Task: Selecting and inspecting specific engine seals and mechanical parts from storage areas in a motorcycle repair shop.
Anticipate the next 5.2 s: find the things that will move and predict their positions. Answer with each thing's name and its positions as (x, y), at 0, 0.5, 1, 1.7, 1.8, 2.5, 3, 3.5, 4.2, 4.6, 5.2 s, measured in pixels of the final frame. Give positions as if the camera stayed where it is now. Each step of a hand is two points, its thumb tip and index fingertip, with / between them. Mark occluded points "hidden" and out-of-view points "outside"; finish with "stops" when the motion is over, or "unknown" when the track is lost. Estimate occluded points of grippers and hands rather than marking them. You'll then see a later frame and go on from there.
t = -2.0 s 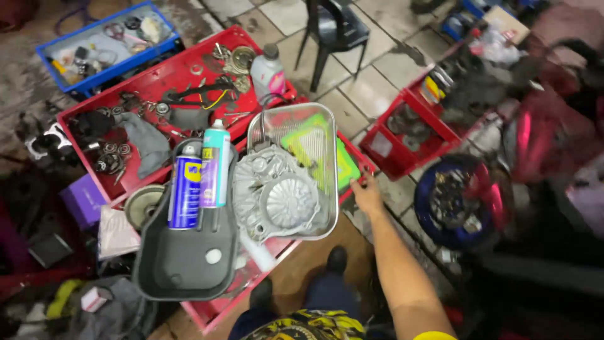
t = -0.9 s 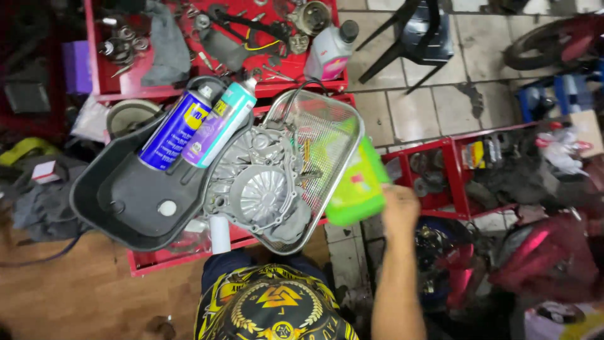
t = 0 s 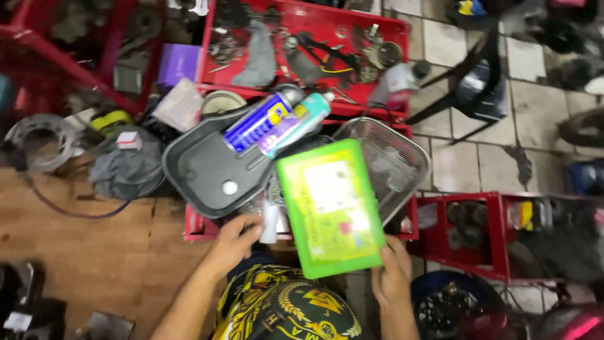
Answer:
green plastic O-ring kit case: (331, 208) (285, 181) (279, 191) (303, 196) (299, 188) (302, 186) (305, 183) (304, 179) (302, 176) (302, 175) (294, 165)
small black dipstick plug: hidden (215, 213) (233, 213) hidden hidden hidden hidden hidden hidden hidden hidden
left hand: (259, 230)/(264, 223) (226, 209)/(223, 201) (249, 209)/(236, 203) (311, 232)/(311, 200) (302, 252)/(297, 214) (306, 229)/(307, 198) (313, 234)/(311, 200) (313, 219)/(312, 199) (314, 218)/(318, 199) (310, 220)/(318, 202) (248, 159)/(252, 142)
right hand: (384, 250)/(381, 238) (336, 149)/(335, 158) (328, 205)/(336, 185) (322, 253)/(322, 239) (324, 250)/(326, 232) (335, 227)/(327, 220) (334, 226)/(326, 217) (317, 234)/(323, 210) (342, 182)/(359, 164) (348, 182)/(358, 163) (357, 186)/(346, 164)

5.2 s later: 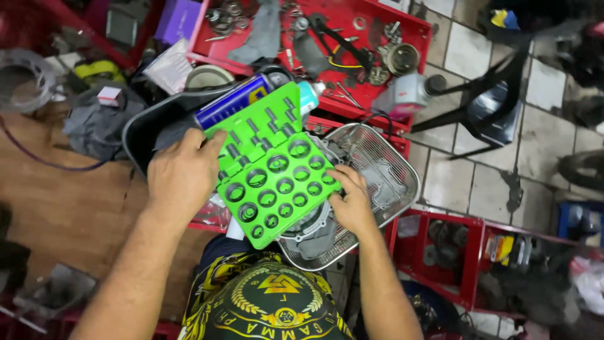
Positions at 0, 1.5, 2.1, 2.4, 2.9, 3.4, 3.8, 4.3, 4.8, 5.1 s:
green plastic O-ring kit case: (269, 167) (251, 161) (246, 160) (245, 160) (250, 162) (249, 161) (248, 161) (249, 160) (268, 162) (265, 164)
small black dipstick plug: hidden (182, 182) (191, 193) (193, 193) (190, 194) (187, 188) (186, 187) (185, 188) (184, 191) (188, 198)
left hand: (214, 155)/(222, 136) (198, 187)/(193, 151) (203, 206)/(196, 162) (202, 206)/(199, 165) (198, 206)/(197, 170) (194, 199)/(193, 163) (194, 198)/(193, 162) (192, 198)/(193, 161) (191, 204)/(191, 165) (199, 209)/(195, 171)
right hand: (335, 198)/(327, 174) (267, 157)/(278, 139) (237, 173)/(242, 165) (229, 167)/(230, 159) (224, 172)/(231, 164) (207, 167)/(217, 158) (211, 170)/(216, 159) (210, 171)/(216, 157) (299, 134)/(302, 126) (302, 136)/(301, 129)

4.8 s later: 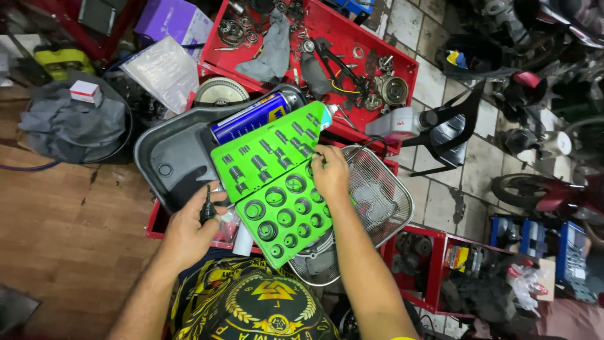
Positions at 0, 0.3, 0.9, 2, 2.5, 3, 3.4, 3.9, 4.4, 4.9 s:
small black dipstick plug: (208, 208) (209, 215) (220, 217) (226, 216) (226, 220) (241, 225) (248, 228) (258, 230) (264, 241) (265, 241)
small black rubber O-ring: hidden hidden hidden hidden hidden (254, 209) (253, 226) hidden hidden hidden
left hand: (214, 221)/(215, 181) (221, 227)/(217, 187) (230, 231)/(228, 193) (232, 231)/(234, 194) (236, 235)/(236, 197) (249, 238)/(244, 199) (253, 237)/(252, 195) (262, 242)/(265, 199) (253, 246)/(271, 210) (254, 247)/(271, 212)
right hand: (315, 155)/(317, 147) (315, 156)/(314, 149) (277, 181)/(277, 175) (275, 183)/(276, 185) (277, 181)/(278, 183) (259, 207)/(261, 212) (259, 235)/(260, 235) (269, 231)/(264, 224) (271, 237)/(268, 230) (276, 232)/(269, 230)

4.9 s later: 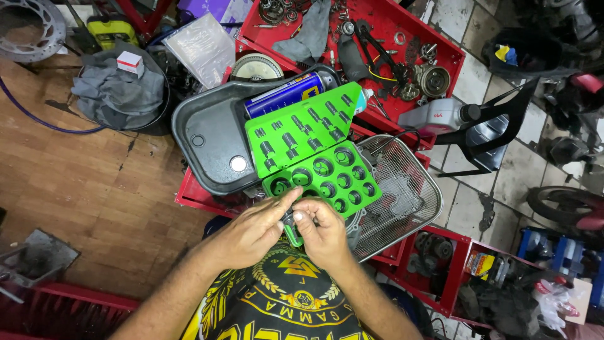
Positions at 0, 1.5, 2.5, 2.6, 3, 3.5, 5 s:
small black dipstick plug: (289, 218) (281, 225) (256, 207) (257, 209) (261, 209) (261, 211) (287, 211)
left hand: (278, 222)/(297, 190) (275, 228)/(287, 209) (258, 213)/(256, 196) (260, 214)/(259, 198) (264, 213)/(263, 197) (263, 217)/(263, 201) (281, 217)/(279, 199)
right hand: (300, 211)/(294, 208) (294, 224)/(288, 221) (298, 164)/(299, 161) (301, 163)/(302, 159) (328, 154)/(329, 147) (315, 160)/(322, 153) (315, 210)/(315, 217)

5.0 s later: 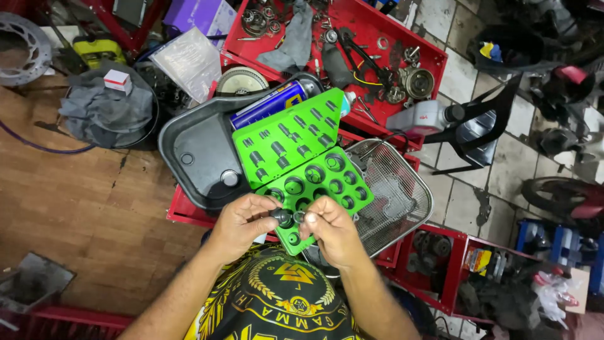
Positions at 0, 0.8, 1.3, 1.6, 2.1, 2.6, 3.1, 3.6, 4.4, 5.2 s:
small black dipstick plug: (282, 218) (284, 226) (299, 224) (288, 223) (264, 239) (271, 258) (291, 278) (305, 289) (299, 303) (295, 302)
small black rubber O-ring: (299, 217) (289, 226) (295, 224) hidden hidden hidden hidden hidden hidden hidden
left hand: (277, 224)/(273, 206) (285, 234)/(284, 217) (291, 227)/(289, 218) (284, 229)/(284, 217) (261, 231)/(262, 228) (266, 247)/(269, 245) (283, 266)/(288, 263) (295, 294)/(308, 267) (281, 291)/(307, 280) (282, 286)/(305, 279)
right hand: (309, 216)/(310, 222) (289, 233)/(291, 220) (300, 233)/(295, 209) (282, 237)/(288, 209) (267, 243)/(263, 222) (279, 261)/(276, 241) (299, 270)/(291, 265) (314, 280)/(310, 269) (310, 294)/(310, 281) (303, 293)/(304, 282)

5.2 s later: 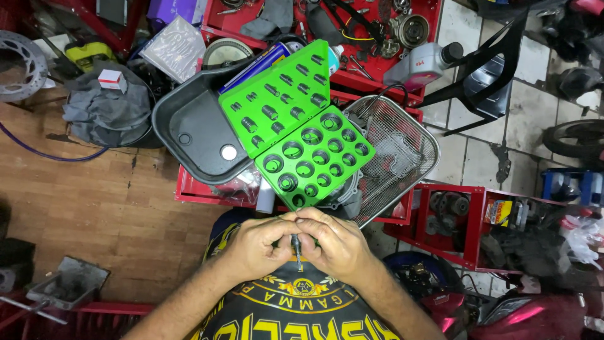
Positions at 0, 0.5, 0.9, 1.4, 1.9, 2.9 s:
green plastic O-ring kit case: (295, 131) (295, 131) (295, 131) (295, 131) (295, 131) (306, 156)
small black dipstick plug: (296, 246) (295, 224) (292, 217) (290, 212) (276, 203) (218, 188)
left hand: (284, 235)/(305, 225) (291, 228)/(305, 209) (287, 221)/(300, 200) (286, 218)/(302, 198) (269, 209)/(283, 193) (224, 193)/(221, 177)
right hand: (301, 234)/(301, 222) (304, 221)/(296, 192) (298, 218)/(291, 191) (297, 221)/(286, 190) (284, 212)/(272, 184) (335, 141)/(316, 122)

